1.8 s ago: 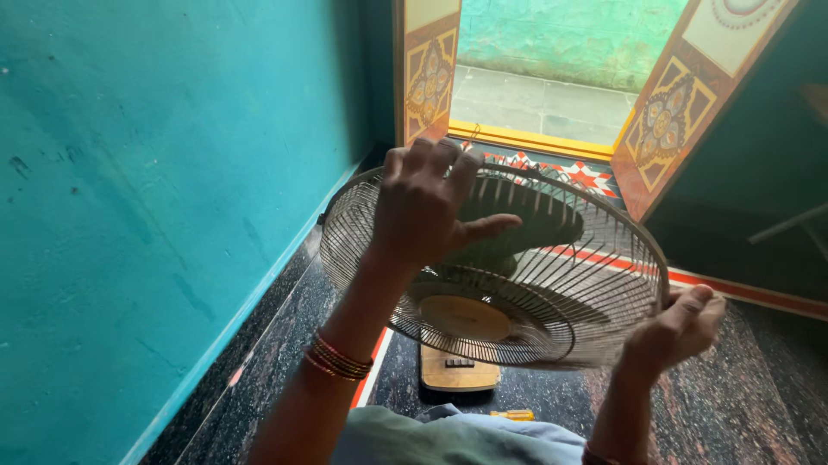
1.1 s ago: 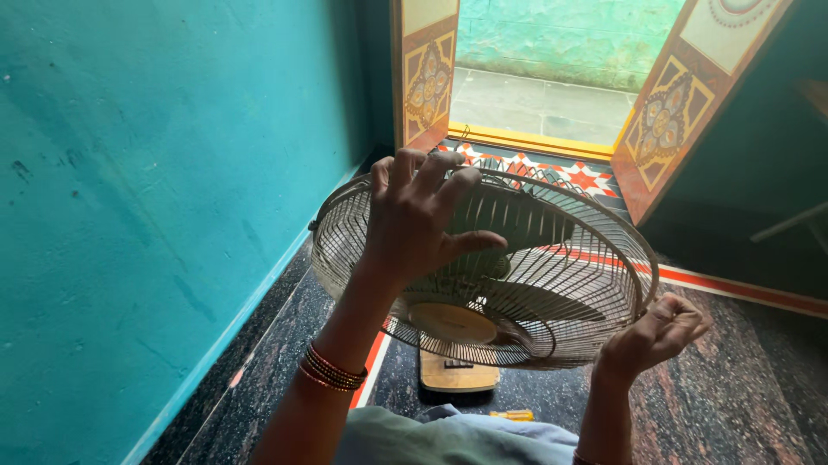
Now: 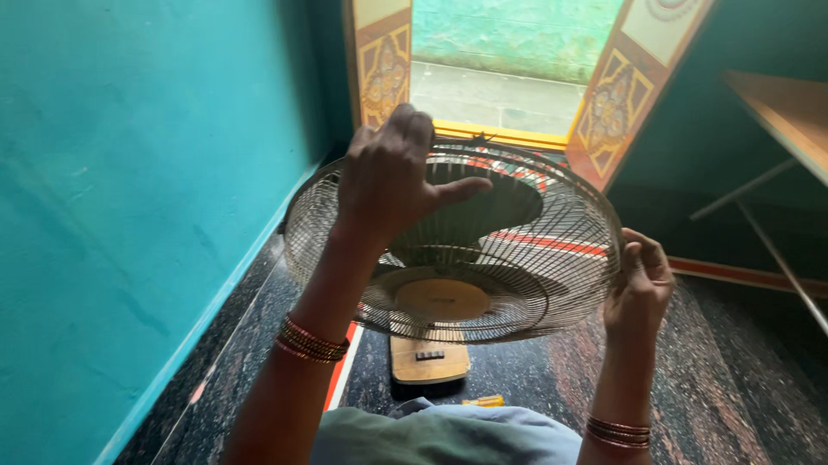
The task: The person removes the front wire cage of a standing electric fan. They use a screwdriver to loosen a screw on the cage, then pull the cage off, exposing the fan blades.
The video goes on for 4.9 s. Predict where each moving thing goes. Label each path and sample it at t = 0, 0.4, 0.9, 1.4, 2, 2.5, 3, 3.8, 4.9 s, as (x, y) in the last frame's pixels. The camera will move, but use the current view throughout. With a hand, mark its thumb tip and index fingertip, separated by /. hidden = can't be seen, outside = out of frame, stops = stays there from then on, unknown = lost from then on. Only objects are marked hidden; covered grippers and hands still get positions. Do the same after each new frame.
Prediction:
left hand: (485, 192)/(417, 145) (473, 202)/(412, 155) (477, 199)/(419, 155) (476, 199)/(414, 161) (476, 197)/(414, 159) (475, 196)/(417, 154) (473, 191)/(412, 156) (464, 184)/(412, 155) (465, 184)/(412, 154)
right hand: (635, 242)/(628, 235) (624, 250)/(626, 247) (630, 253)/(623, 250) (629, 268)/(637, 261) (627, 270)/(645, 261) (625, 253)/(628, 256) (625, 252)/(627, 266) (622, 255)/(628, 269) (621, 253)/(621, 250)

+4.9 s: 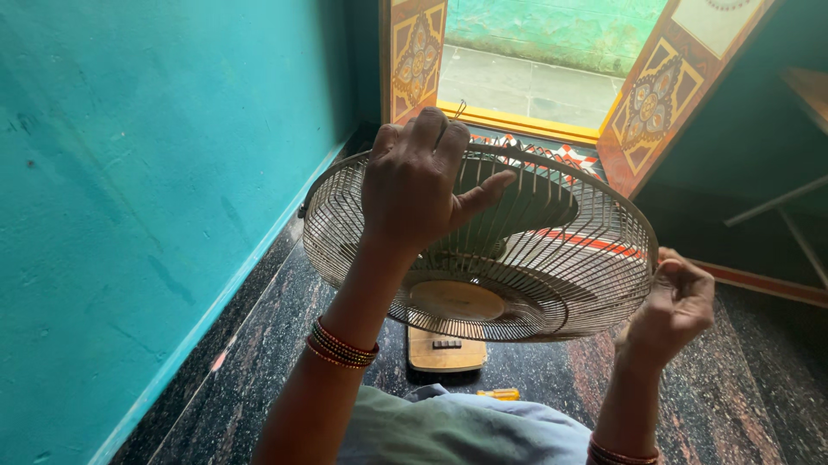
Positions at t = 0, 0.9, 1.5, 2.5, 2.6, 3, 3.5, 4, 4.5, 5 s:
left hand: (512, 176)/(456, 140) (489, 154)/(462, 138) (484, 152)/(465, 140) (483, 153)/(465, 140) (483, 153)/(464, 140) (483, 150)/(464, 139) (483, 152)/(464, 141) (476, 156)/(463, 143) (488, 160)/(500, 121) (500, 147)/(476, 141)
right hand: (669, 261)/(668, 258) (529, 143)/(532, 143) (530, 150)/(536, 142) (520, 150)/(541, 154) (522, 151)/(541, 153) (526, 154)/(536, 157) (521, 155)/(533, 139) (524, 154)/(535, 167) (525, 157)/(534, 150) (500, 170)/(516, 154)

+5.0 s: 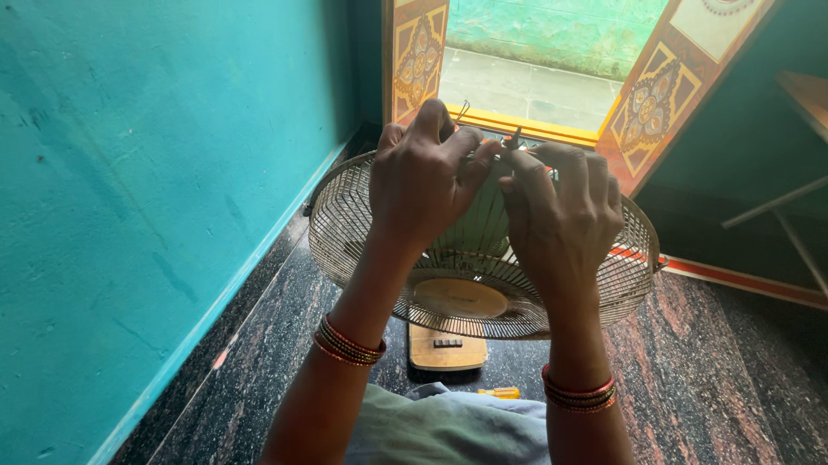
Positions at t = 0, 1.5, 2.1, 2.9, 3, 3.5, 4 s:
left hand: (497, 147)/(474, 142) (474, 150)/(461, 144) (474, 153)/(462, 147) (486, 144)/(461, 141) (476, 147)/(459, 142) (492, 153)/(468, 145) (498, 143)/(466, 141)
right hand: (498, 169)/(513, 154) (490, 186)/(493, 138) (504, 162)/(511, 148) (507, 163)/(531, 134) (508, 162)/(530, 136) (516, 159)/(522, 148) (515, 161)/(522, 141)

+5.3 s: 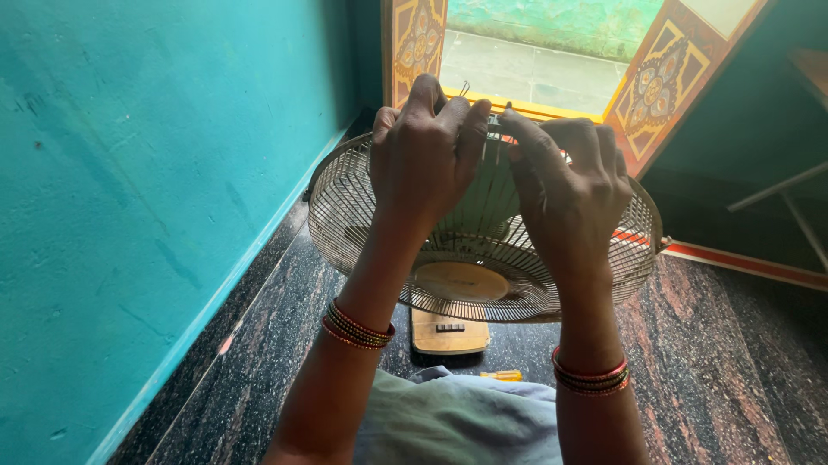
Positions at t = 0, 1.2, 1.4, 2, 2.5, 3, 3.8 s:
right hand: (507, 143)/(510, 122) (500, 150)/(507, 126) (500, 145)/(520, 140) (507, 148)/(520, 139) (498, 151)/(529, 124) (498, 153)/(530, 117) (484, 160)/(494, 129)

